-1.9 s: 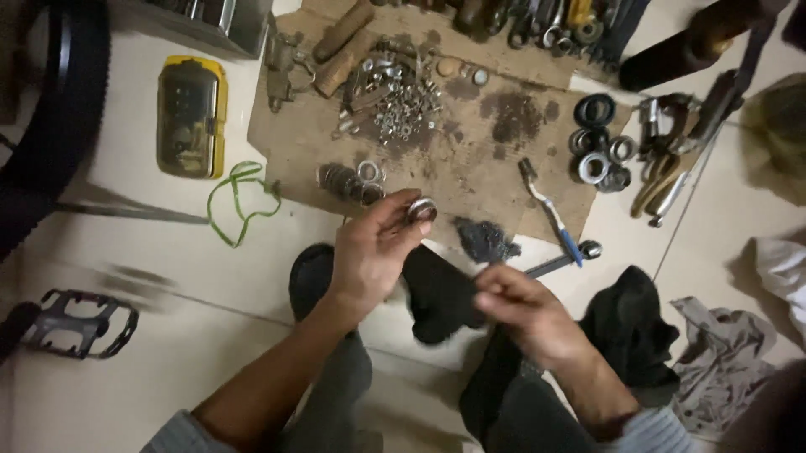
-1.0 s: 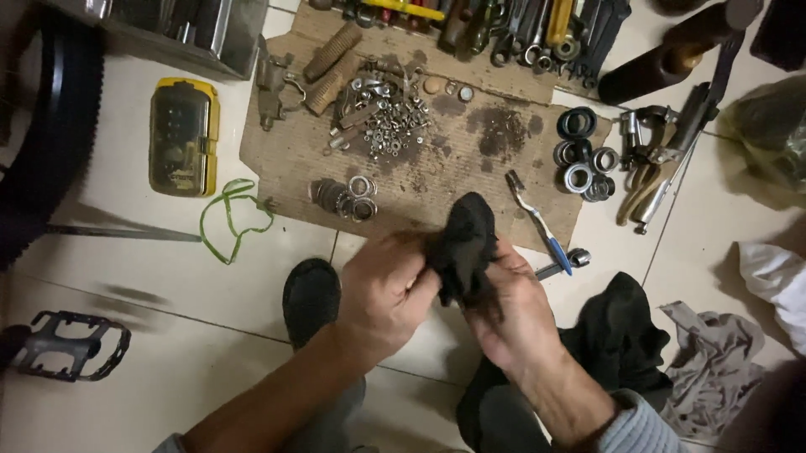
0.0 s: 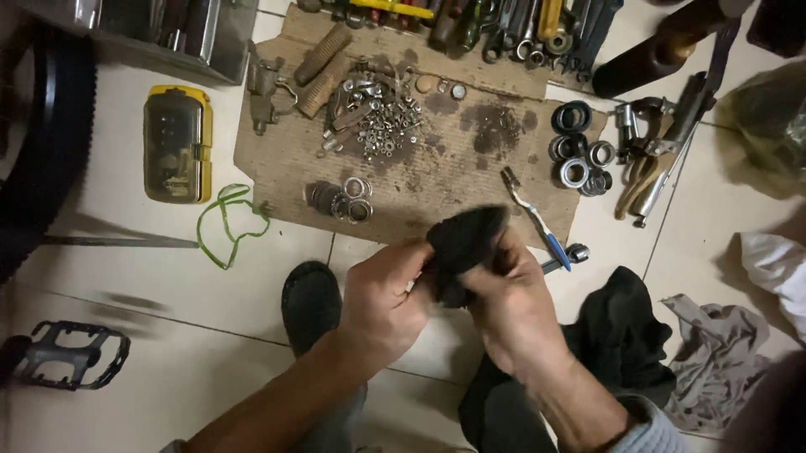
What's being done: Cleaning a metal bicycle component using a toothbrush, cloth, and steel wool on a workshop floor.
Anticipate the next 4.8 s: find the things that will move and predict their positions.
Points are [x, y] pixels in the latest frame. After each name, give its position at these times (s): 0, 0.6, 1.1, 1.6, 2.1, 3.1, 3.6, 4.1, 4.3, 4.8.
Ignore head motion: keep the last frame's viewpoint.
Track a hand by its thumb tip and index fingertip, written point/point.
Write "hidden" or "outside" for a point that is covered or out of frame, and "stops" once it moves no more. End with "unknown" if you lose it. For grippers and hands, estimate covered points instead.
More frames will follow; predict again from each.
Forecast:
small black cloth: [463, 252] [479, 243] [490, 248] [475, 254] [479, 260] [469, 274] [490, 268] [489, 266] [484, 263] [481, 267]
left hand: [424, 273]/[431, 272] [437, 272]/[451, 233] [458, 264]/[467, 239] [440, 262]/[466, 233] [448, 269]/[458, 239] [440, 272]/[444, 281] [466, 280]/[481, 250] [459, 278]/[473, 249] [444, 277]/[467, 248] [452, 279]/[475, 254]
right hand: [453, 261]/[461, 228] [474, 254]/[480, 216] [491, 250]/[495, 224] [476, 251]/[481, 217] [476, 241]/[472, 234] [474, 250]/[467, 264] [492, 244]/[490, 248] [474, 266]/[490, 249] [463, 271]/[489, 246] [475, 259]/[488, 254]

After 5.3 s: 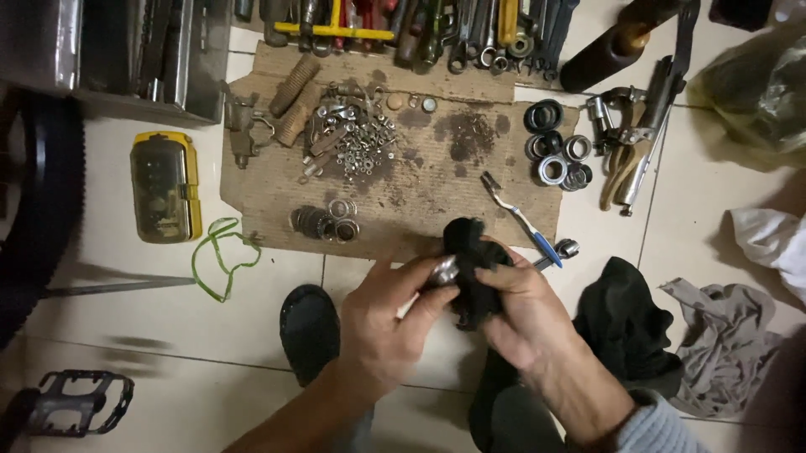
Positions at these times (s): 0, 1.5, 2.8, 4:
shiny metal bearing ring: [443, 271] hidden [432, 270] [430, 244]
small black cloth: [474, 269] [467, 268] [468, 267] [443, 299]
left hand: [449, 286]/[447, 260] [439, 270]/[455, 277] [416, 254]/[444, 268] [412, 251]/[429, 222]
right hand: [471, 273]/[468, 246] [471, 276]/[458, 248] [465, 282]/[464, 247] [497, 259]/[505, 255]

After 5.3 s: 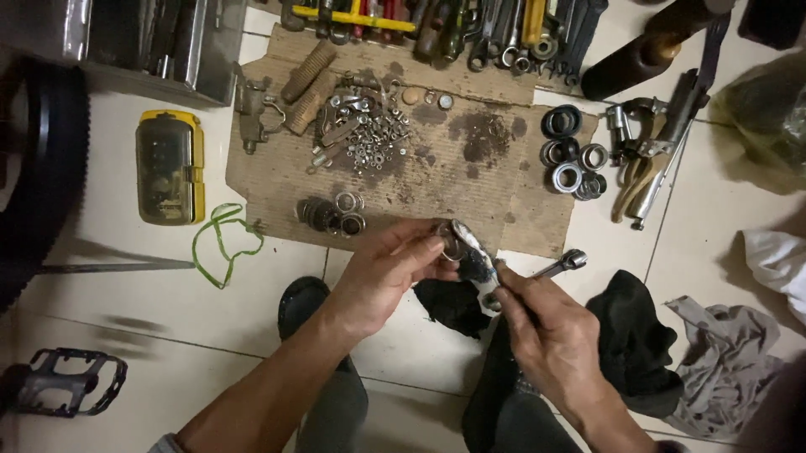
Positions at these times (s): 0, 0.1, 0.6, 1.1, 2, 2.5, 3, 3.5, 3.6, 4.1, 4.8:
shiny metal bearing ring: [450, 242] [449, 237] [445, 238] [448, 245] [449, 224] [452, 233] [465, 255] [453, 263] [453, 269] [450, 274] [448, 251]
blue and white toothbrush: [491, 267] [491, 264] [491, 262] [494, 280] [498, 290] [497, 263] [496, 269] [493, 280] [489, 290] [498, 273] [486, 297]
left hand: [438, 243]/[454, 232] [443, 244]/[454, 221] [441, 258]/[448, 216] [432, 248]/[449, 221] [445, 250]/[454, 203] [449, 249]/[459, 208] [451, 254]/[476, 244] [441, 253]/[465, 239] [440, 254]/[471, 251] [448, 247]/[455, 275] [453, 268]/[459, 232]
right hand: [501, 295]/[499, 269] [507, 300]/[504, 274] [509, 291]/[506, 269] [509, 310]/[503, 286] [512, 311]/[499, 299] [503, 284]/[502, 268] [495, 286]/[497, 280] [497, 291]/[495, 285] [491, 299]/[490, 293] [517, 281]/[507, 273] [498, 318]/[492, 317]

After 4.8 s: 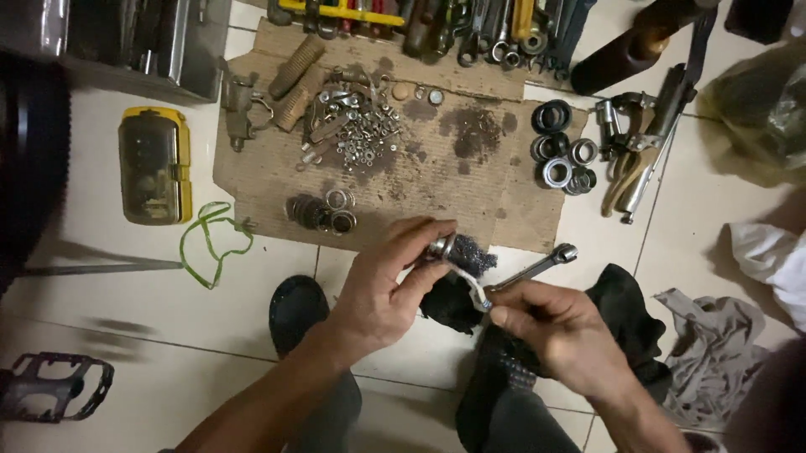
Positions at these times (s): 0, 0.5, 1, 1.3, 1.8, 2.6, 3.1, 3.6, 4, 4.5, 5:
shiny metal bearing ring: [440, 248] [437, 243] [441, 236] [440, 233] [441, 225] [439, 217] [442, 219] [447, 232] [447, 229] [435, 222] [446, 239]
blue and white toothbrush: [479, 293] [485, 271] [489, 256] [500, 249] [500, 233] [534, 222] [501, 237] [497, 244] [504, 241] [486, 264] [496, 249]
left hand: [445, 265]/[451, 229] [427, 237]/[443, 230] [437, 222]/[445, 225] [438, 220]/[445, 225] [436, 211]/[443, 214] [424, 213]/[443, 196] [432, 219]/[446, 198] [439, 224]/[450, 213] [449, 229]/[455, 212] [431, 230]/[438, 202] [433, 220]/[454, 225]
right hand: [491, 314]/[485, 313] [494, 287]/[494, 274] [492, 262]/[493, 252] [490, 252]/[488, 242] [493, 236]/[494, 229] [534, 233]/[534, 224] [503, 253]/[498, 239] [504, 258]/[496, 257] [505, 256]/[497, 245] [493, 286]/[484, 271] [499, 257]/[498, 248]

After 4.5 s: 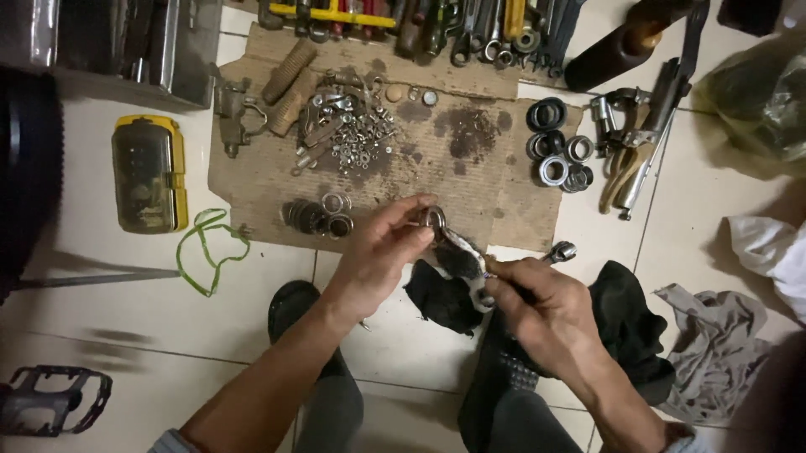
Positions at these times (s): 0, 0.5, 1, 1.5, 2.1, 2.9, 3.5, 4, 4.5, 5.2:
shiny metal bearing ring: [432, 223] [443, 239] [440, 230] [399, 211] [390, 226] [421, 262] [452, 297] [463, 306] [466, 281] [462, 277]
small black cloth: [442, 299] [442, 299] [442, 299] [442, 299] [435, 308] [447, 276] [470, 302] [497, 315] [490, 291] [494, 292]
blue and white toothbrush: [482, 266] [491, 251] [475, 274] [515, 227] stops
left hand: [428, 231]/[435, 202] [430, 220]/[451, 225] [439, 228]/[445, 214] [400, 219]/[407, 188] [381, 215]/[391, 221] [441, 251]/[447, 252] [456, 277]/[448, 298] [464, 281]/[465, 293] [478, 298]/[457, 292] [465, 290]/[460, 273]
right hand: [493, 286]/[483, 271] [498, 256]/[496, 248] [481, 279]/[472, 270] [518, 233]/[523, 226] [450, 330]/[453, 322] [446, 278]/[445, 232] [473, 297]/[471, 259] [490, 304]/[478, 277] [493, 294]/[494, 259] [484, 299]/[492, 261]

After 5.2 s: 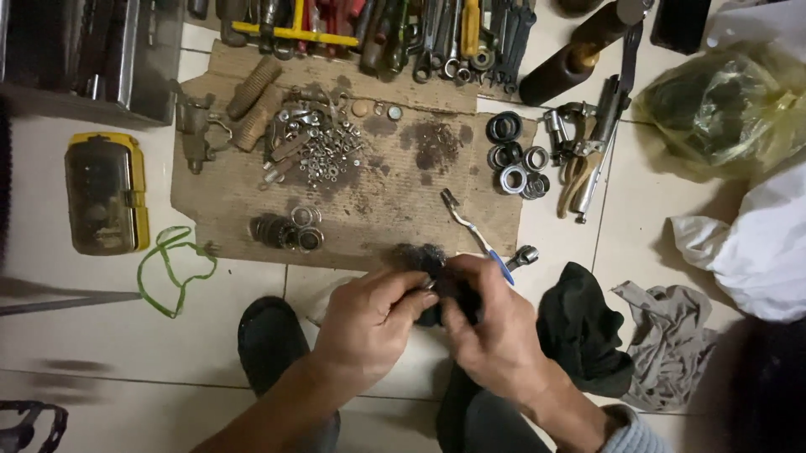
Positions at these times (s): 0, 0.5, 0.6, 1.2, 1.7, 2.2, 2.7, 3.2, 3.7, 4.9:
shiny metal bearing ring: [428, 284] [420, 281] [426, 280] [413, 266] [419, 284] [424, 302] [429, 289] [434, 273] [422, 262] [422, 277]
small black cloth: [453, 296] [432, 331] [433, 332] [427, 317] [437, 286] [449, 293] [455, 300] [461, 300] [464, 284] [452, 311]
left hand: [431, 297]/[426, 281] [417, 293]/[413, 279] [421, 293]/[418, 277] [406, 275]/[407, 260] [414, 262]/[420, 256] [422, 286]/[432, 284] [429, 292]/[444, 300] [432, 292]/[435, 252] [402, 266]/[419, 236] [428, 297]/[426, 259]
right hand: [450, 304]/[455, 267] [429, 297]/[435, 282] [430, 300]/[446, 293] [428, 294]/[431, 269] [445, 276]/[441, 259] [447, 287]/[439, 272] [440, 305]/[448, 278] [445, 273]/[468, 271] [482, 284]/[475, 255] [435, 278]/[433, 281]

